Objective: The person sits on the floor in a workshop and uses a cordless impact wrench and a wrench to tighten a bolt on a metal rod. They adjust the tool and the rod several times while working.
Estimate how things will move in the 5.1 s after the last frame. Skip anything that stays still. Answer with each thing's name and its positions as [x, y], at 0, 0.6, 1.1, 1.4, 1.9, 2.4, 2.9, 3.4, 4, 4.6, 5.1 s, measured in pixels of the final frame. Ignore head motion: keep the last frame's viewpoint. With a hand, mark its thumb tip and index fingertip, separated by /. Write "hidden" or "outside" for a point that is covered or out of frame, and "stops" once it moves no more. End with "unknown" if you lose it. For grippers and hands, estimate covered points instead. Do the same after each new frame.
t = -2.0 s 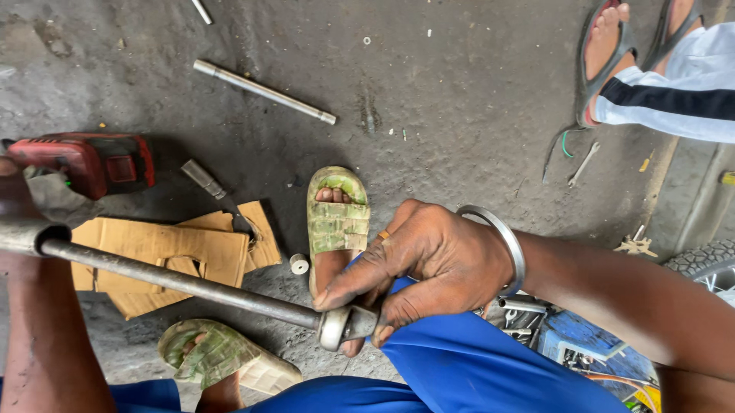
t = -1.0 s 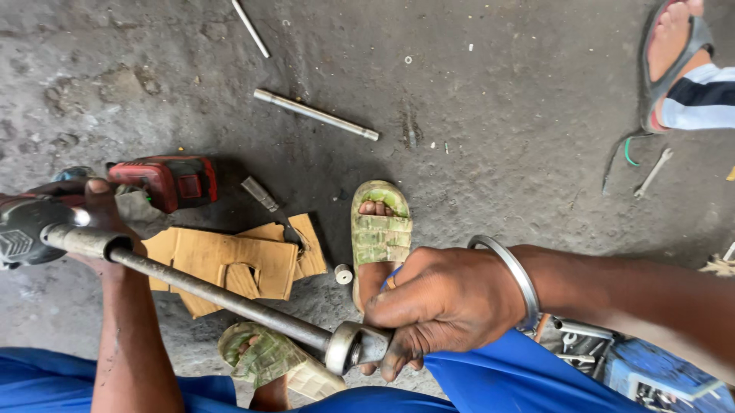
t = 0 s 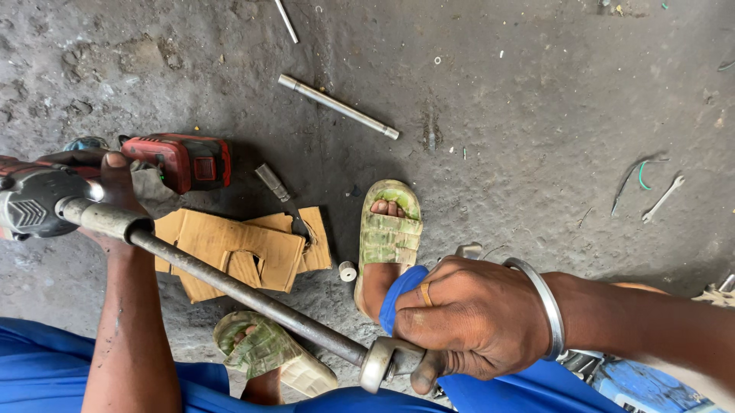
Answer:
red cordless impact wrench: [46, 195] [49, 192] [58, 189] [129, 185] [162, 180] [149, 179] [161, 175] [165, 172] [161, 169] [135, 183] [132, 177]
long dark metal rod: [250, 296] [251, 294] [264, 260] [351, 147] [365, 156] [371, 150] [367, 150] [371, 144] [369, 140] [362, 151] [360, 147]
silver ring spanner: [407, 353] [411, 354] [425, 303] [475, 197] [490, 228] [491, 227] [488, 226] [490, 219] [489, 215] [474, 223] [475, 224]
silver deep socket: [113, 221] [112, 218] [120, 209] [225, 178] [255, 175] [261, 168] [247, 165] [252, 160] [249, 155] [248, 168] [244, 163]
left hand: [121, 168]/[74, 160] [122, 163]/[64, 156] [124, 166]/[84, 159] [178, 159]/[156, 160] [194, 164]/[170, 163] [168, 159]/[158, 157] [183, 149]/[171, 151] [187, 159]/[175, 159] [185, 154]/[175, 149] [183, 187]/[172, 177] [188, 179]/[175, 174]
right hand: [419, 398]/[441, 344] [417, 395]/[424, 341] [415, 311]/[412, 276] [484, 134]/[461, 160] [485, 142]/[472, 183] [491, 137]/[477, 180] [504, 142]/[490, 186] [507, 138]/[490, 178] [508, 135]/[489, 172] [475, 142]/[464, 181] [474, 139]/[464, 179]

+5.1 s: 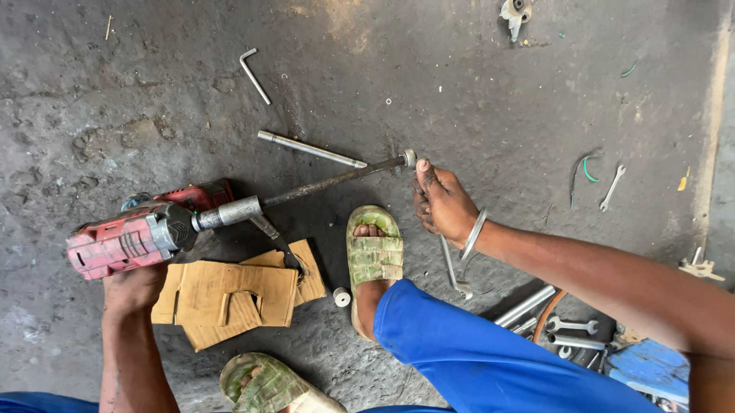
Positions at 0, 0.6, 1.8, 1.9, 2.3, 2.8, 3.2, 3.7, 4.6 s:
long dark metal rod: [333, 181] [337, 191] [338, 191] [338, 190] [337, 191] [338, 195] [338, 197] [335, 194] [332, 185]
silver ring spanner: [440, 229] [445, 242] [449, 243] [449, 242] [451, 245] [452, 248] [453, 250] [452, 246] [448, 231]
left hand: [186, 232]/[173, 231] [189, 218]/[170, 224] [185, 225]/[176, 232] [185, 224]/[176, 228] [183, 218]/[171, 220] [186, 216]/[170, 218] [186, 213]/[167, 215] [183, 211]/[160, 212] [161, 234]/[154, 231]
right hand: [424, 159]/[424, 193] [423, 169]/[428, 204] [430, 169]/[432, 205] [430, 169]/[432, 205] [430, 171]/[434, 206] [431, 173]/[435, 209] [431, 175]/[435, 211] [433, 173]/[437, 209] [434, 161]/[434, 197]

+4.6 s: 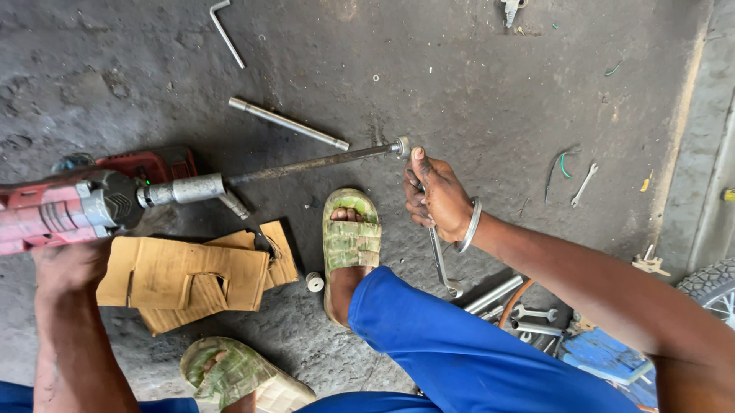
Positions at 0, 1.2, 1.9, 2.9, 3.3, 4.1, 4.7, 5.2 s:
red cordless impact wrench: [71, 206] [71, 204] [74, 200] [68, 196] [59, 181] [83, 186] [86, 198] [79, 194]
long dark metal rod: [310, 164] [313, 155] [309, 155] [307, 148] [305, 139] [311, 144] [315, 157] [316, 155]
silver ring spanner: [430, 221] [430, 209] [423, 200] [418, 199] [420, 184] [415, 202] [420, 221] [420, 221]
silver deep socket: [193, 189] [190, 182] [189, 179] [193, 170] [184, 158] [203, 160] [208, 172] [204, 167]
left hand: [112, 206]/[103, 201] [137, 181]/[110, 181] [126, 176]/[103, 179] [146, 199]/[112, 183] [141, 182]/[109, 167] [144, 168]/[117, 168] [151, 177]/[115, 167] [152, 172]/[95, 159]
right hand: [421, 147]/[417, 184] [428, 141]/[422, 178] [421, 142]/[415, 174] [415, 138]/[409, 170] [419, 139]/[410, 164] [409, 137]/[406, 171] [411, 146]/[406, 181] [415, 148]/[409, 183]

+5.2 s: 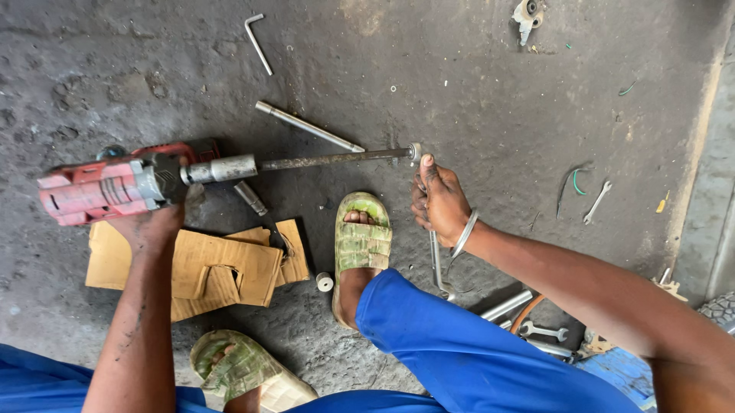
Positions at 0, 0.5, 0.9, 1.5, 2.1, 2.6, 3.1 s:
long dark metal rod: [334, 158] [334, 159] [332, 152] [330, 150] [377, 141] [407, 144] [326, 193]
silver ring spanner: [432, 225] [434, 223] [436, 215] [437, 211] [471, 173] [484, 169] [430, 194]
silver deep socket: [227, 169] [225, 168] [217, 163] [220, 160] [278, 152] [313, 156] [313, 156]
left hand: [182, 168]/[132, 154] [180, 169]/[153, 159] [164, 157]/[146, 154] [182, 161]/[152, 163] [179, 169]/[145, 159] [176, 184]/[132, 189] [319, 237]/[311, 236]
right hand: [429, 154]/[422, 188] [432, 153]/[427, 188] [434, 150]/[431, 184] [431, 150]/[411, 136] [446, 131]/[451, 141] [442, 147]/[458, 156] [394, 178]/[413, 177]

